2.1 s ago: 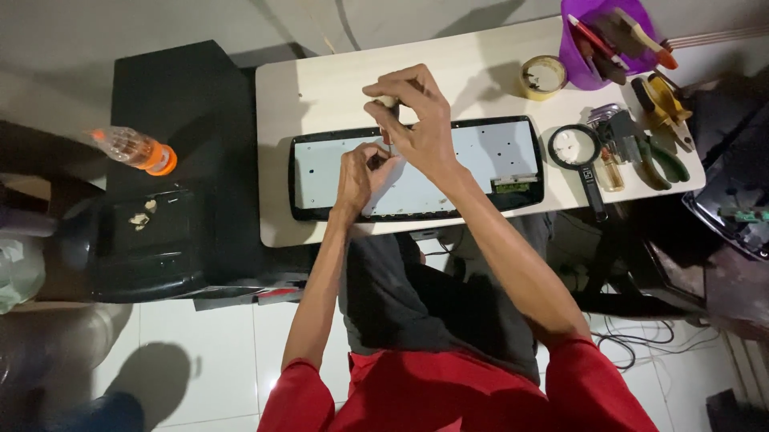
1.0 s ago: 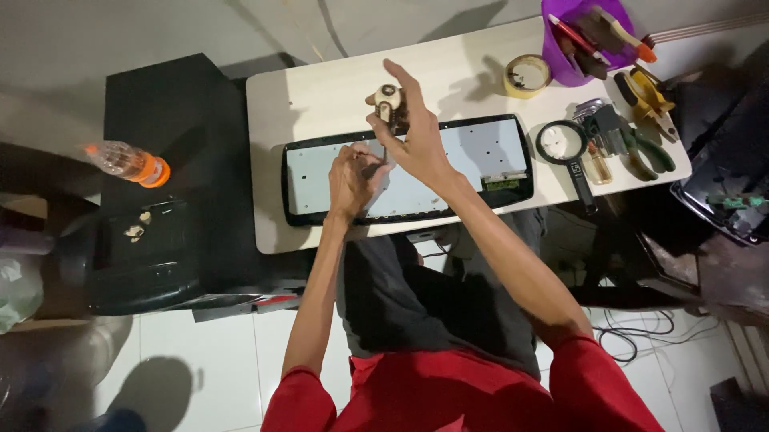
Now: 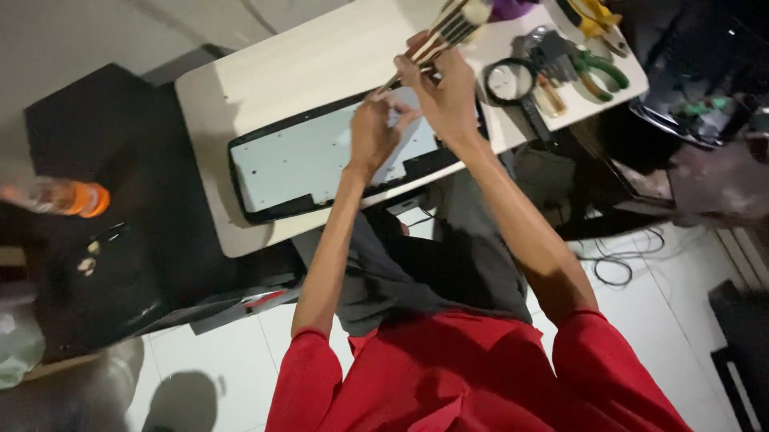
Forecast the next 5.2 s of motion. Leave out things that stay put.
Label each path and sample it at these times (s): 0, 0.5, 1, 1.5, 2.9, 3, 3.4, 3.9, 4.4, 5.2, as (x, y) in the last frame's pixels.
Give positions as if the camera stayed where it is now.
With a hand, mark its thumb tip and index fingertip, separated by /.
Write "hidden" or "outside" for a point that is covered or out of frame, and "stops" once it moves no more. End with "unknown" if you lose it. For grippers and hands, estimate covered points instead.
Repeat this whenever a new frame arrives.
flag-patterned screwdriver: (435, 42) (585, 30) (476, 53) (350, 102) (325, 114) (323, 118) (306, 117) (309, 113) (317, 116) (301, 112)
left hand: (419, 116)/(407, 116) (519, 82)/(500, 87) (379, 113)/(384, 110) (313, 166)/(322, 155) (331, 166)/(327, 157) (335, 161)/(326, 153) (333, 162)/(330, 154) (338, 153)/(337, 156) (339, 152)/(335, 152) (336, 151)/(331, 158)
right hand: (400, 64)/(407, 45) (551, 38)/(566, 25) (451, 72)/(459, 55) (333, 132)/(340, 120) (313, 143)/(330, 128) (309, 146)/(324, 126) (284, 130)/(287, 87) (289, 99)/(294, 112) (295, 94)/(308, 118) (273, 83)/(279, 106)

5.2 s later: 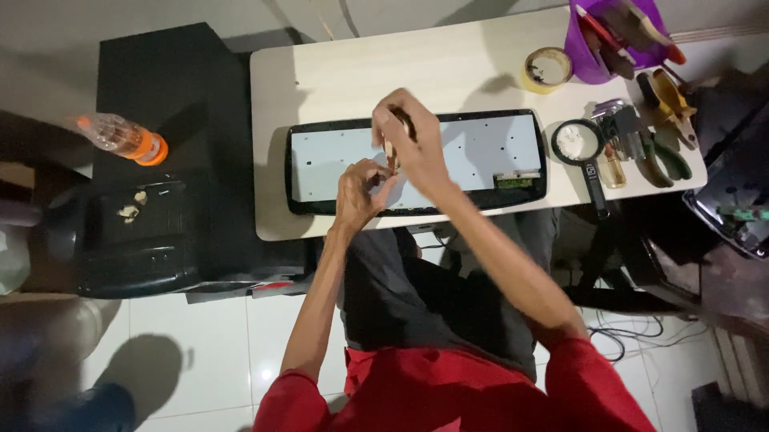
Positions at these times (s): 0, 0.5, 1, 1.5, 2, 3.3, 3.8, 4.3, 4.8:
flag-patterned screwdriver: (396, 140) (396, 147) (389, 143) (382, 143) (389, 145) (406, 125) (507, 110) (737, 148) (665, 163)
left hand: (397, 176)/(391, 181) (400, 177)/(391, 182) (394, 178)/(390, 183) (392, 178)/(389, 180) (398, 169)/(380, 188) (398, 177)/(388, 176) (455, 178)/(442, 171) (598, 162)/(603, 156) (574, 143)/(564, 136)
right hand: (381, 108)/(376, 128) (364, 104)/(402, 145) (362, 127)/(378, 116) (357, 141)/(358, 113) (361, 144)/(376, 103) (391, 145)/(398, 133) (476, 129)/(484, 105) (721, 162)/(712, 143) (630, 178)/(632, 178)

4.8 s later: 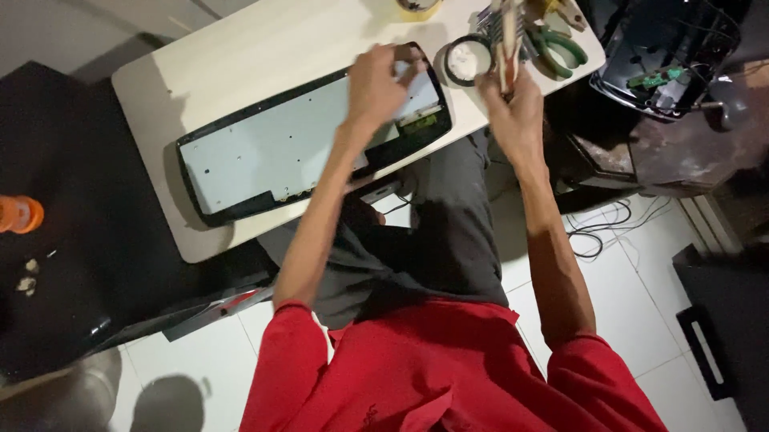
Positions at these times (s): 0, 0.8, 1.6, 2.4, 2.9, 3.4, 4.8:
flag-patterned screwdriver: (508, 54) (449, 59) (446, 48) (327, 69) (332, 68) (351, 57) (328, 72)
opened black keyboard with metal backplate: (314, 138) (298, 121) (286, 128) stops
left hand: (426, 63)/(419, 60) (192, 209)/(170, 186) (242, 188)/(225, 167) (343, 141)/(336, 129) (336, 137)/(331, 132) (351, 155)/(351, 155) (321, 141)/(328, 137)
right hand: (482, 81)/(487, 81) (436, 99)/(444, 75) (417, 72)/(437, 82) (320, 88)/(322, 98) (325, 85)/(330, 98) (344, 70)/(346, 84) (320, 87)/(326, 99)

